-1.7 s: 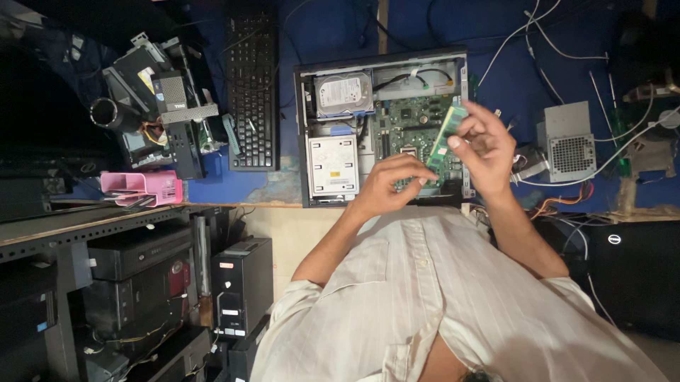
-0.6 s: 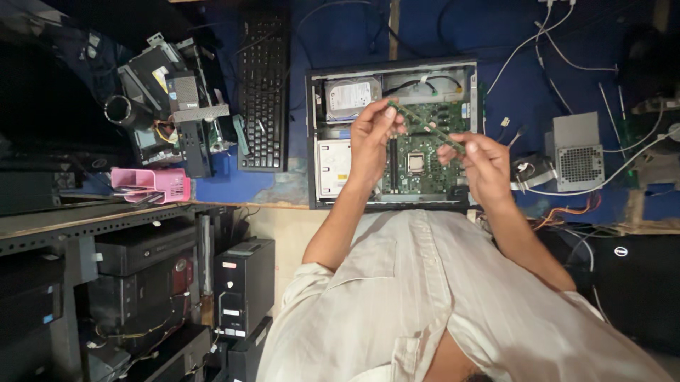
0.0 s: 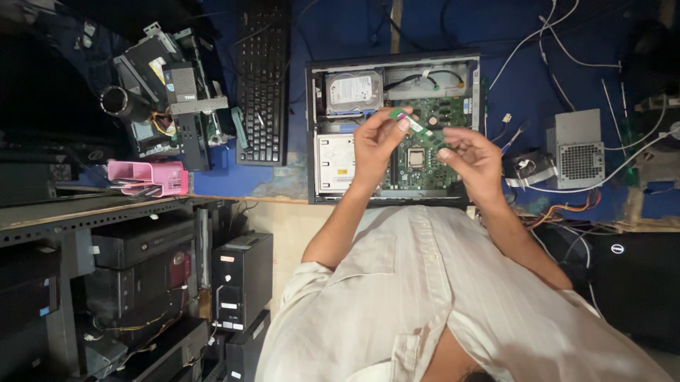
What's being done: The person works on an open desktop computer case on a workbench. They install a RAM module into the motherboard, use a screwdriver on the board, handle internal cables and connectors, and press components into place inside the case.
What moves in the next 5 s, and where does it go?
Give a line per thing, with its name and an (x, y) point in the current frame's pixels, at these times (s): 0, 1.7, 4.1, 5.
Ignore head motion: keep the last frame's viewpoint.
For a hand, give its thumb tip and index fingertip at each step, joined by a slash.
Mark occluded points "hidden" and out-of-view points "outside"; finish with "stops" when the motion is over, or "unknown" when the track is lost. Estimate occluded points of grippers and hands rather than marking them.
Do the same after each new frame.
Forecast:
left hand: (406, 124)/(408, 112) (363, 162)/(350, 145) (430, 206)/(430, 194) (424, 197)/(419, 190)

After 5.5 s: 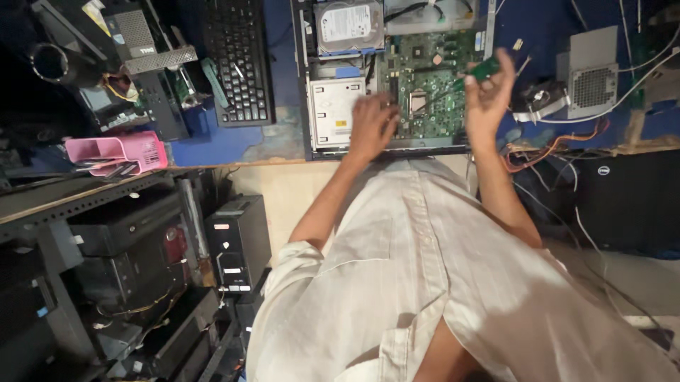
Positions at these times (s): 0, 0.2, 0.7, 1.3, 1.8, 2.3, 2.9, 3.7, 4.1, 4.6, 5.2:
green-handled screwdriver: (467, 77) (453, 82) (495, 73) (501, 70) (488, 78) (490, 72) (434, 19) (425, 15) (422, 16) (423, 17) (416, 15)
left hand: (397, 117)/(397, 107) (375, 111)/(374, 91) (375, 107)/(377, 94) (377, 104)/(378, 90) (376, 104)/(377, 93) (377, 102)/(381, 89) (394, 94)/(395, 88) (392, 93)/(391, 89) stops
right hand: (467, 74)/(504, 47) (453, 80)/(477, 52) (495, 67)/(533, 38) (501, 67)/(536, 39) (488, 79)/(515, 58) (489, 74)/(517, 50) (427, 14)/outside (416, 18)/outside (414, 19)/outside (414, 20)/outside (408, 20)/(421, 2)

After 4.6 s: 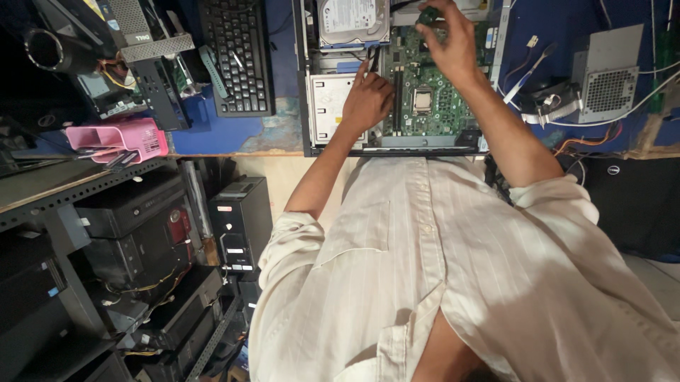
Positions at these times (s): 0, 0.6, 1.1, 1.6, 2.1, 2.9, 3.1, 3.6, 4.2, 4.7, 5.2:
green-handled screwdriver: (427, 19) (420, 17) (421, 19) (421, 16) (419, 14) (425, 22) (419, 21) (423, 19) (420, 20) (415, 30) (419, 30)
left hand: (393, 96)/(391, 91) (392, 96)/(391, 93) (393, 97)/(392, 93) (393, 97)/(392, 92) (394, 91)/(396, 88) (429, 30)/outside (423, 30)/outside (423, 30)/(423, 1) (423, 30)/outside (423, 31)/(424, 2) (423, 35)/(422, 5)
right hand: (418, 22)/outside (412, 22)/(426, 3) (413, 26)/(425, 7) (413, 21)/(432, 22) (413, 24)/(424, 10) (419, 25)/(438, 6) (414, 26)/(427, 9) (421, 31)/(430, 4) (422, 34)/(423, 10) (421, 37)/(419, 15) (422, 36)/(422, 17)

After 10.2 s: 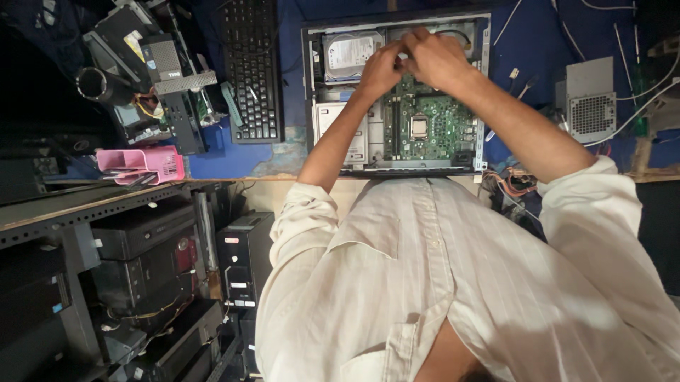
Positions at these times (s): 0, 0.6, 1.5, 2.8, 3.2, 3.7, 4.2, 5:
green-handled screwdriver: (404, 56) (405, 56) (440, 33) (415, 89) (416, 87) (387, 98) (388, 99) (384, 103)
CPU cooler fan with heatsink: (551, 117) (551, 117) (551, 117) (551, 117) (551, 117) (551, 117) (551, 117) (575, 115)
blue and white toothbrush: (521, 95) (521, 95) (521, 95) (521, 95) (521, 95) (521, 95) (521, 95) (544, 63)
left hand: (411, 62)/(415, 40) (411, 61)/(412, 47) (410, 64)/(408, 31) (423, 103)/(432, 87) (429, 112)/(433, 86) (402, 119)/(404, 107) (404, 117)/(407, 108) (398, 120)/(402, 112)
right hand: (408, 61)/(411, 44) (414, 63)/(403, 51) (469, 34)/(461, 23) (427, 95)/(423, 94) (486, 68)/(487, 68) (487, 76)/(491, 62) (483, 126)/(484, 109) (516, 91)/(522, 82)

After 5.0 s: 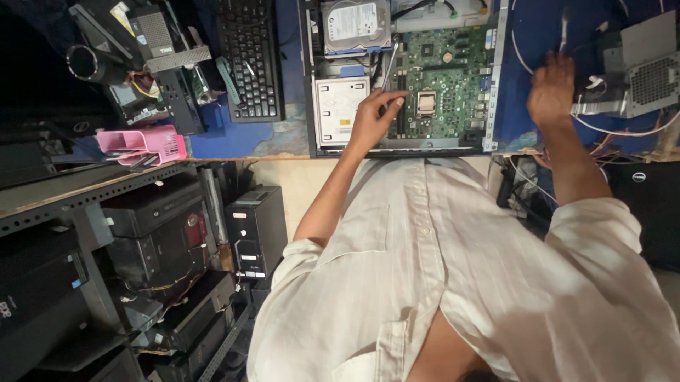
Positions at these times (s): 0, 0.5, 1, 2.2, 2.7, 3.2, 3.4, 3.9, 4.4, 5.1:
green-handled screwdriver: (385, 83) (379, 79) (438, 86) (423, 66) (421, 67) (424, 75) (426, 72) (417, 69) (406, 72) (398, 69)
blue and white toothbrush: (563, 42) (552, 69) stops
left hand: (400, 102)/(405, 92) (397, 97)/(396, 79) (435, 101)/(422, 66) (391, 126)/(390, 115) (391, 122)/(391, 108) (421, 76)/(424, 58) (424, 74)/(425, 55) (419, 81)/(418, 58) (415, 75)/(413, 55) (408, 73)/(407, 52)
right hand: (534, 66)/(541, 55) (547, 29)/(551, 14) (446, 102)/(456, 86) (417, 70)/(426, 52) (409, 74)/(419, 55) (417, 79)/(418, 54) (433, 76)/(428, 56) (411, 70)/(424, 62) (418, 80)/(412, 65) (419, 85)/(408, 64)

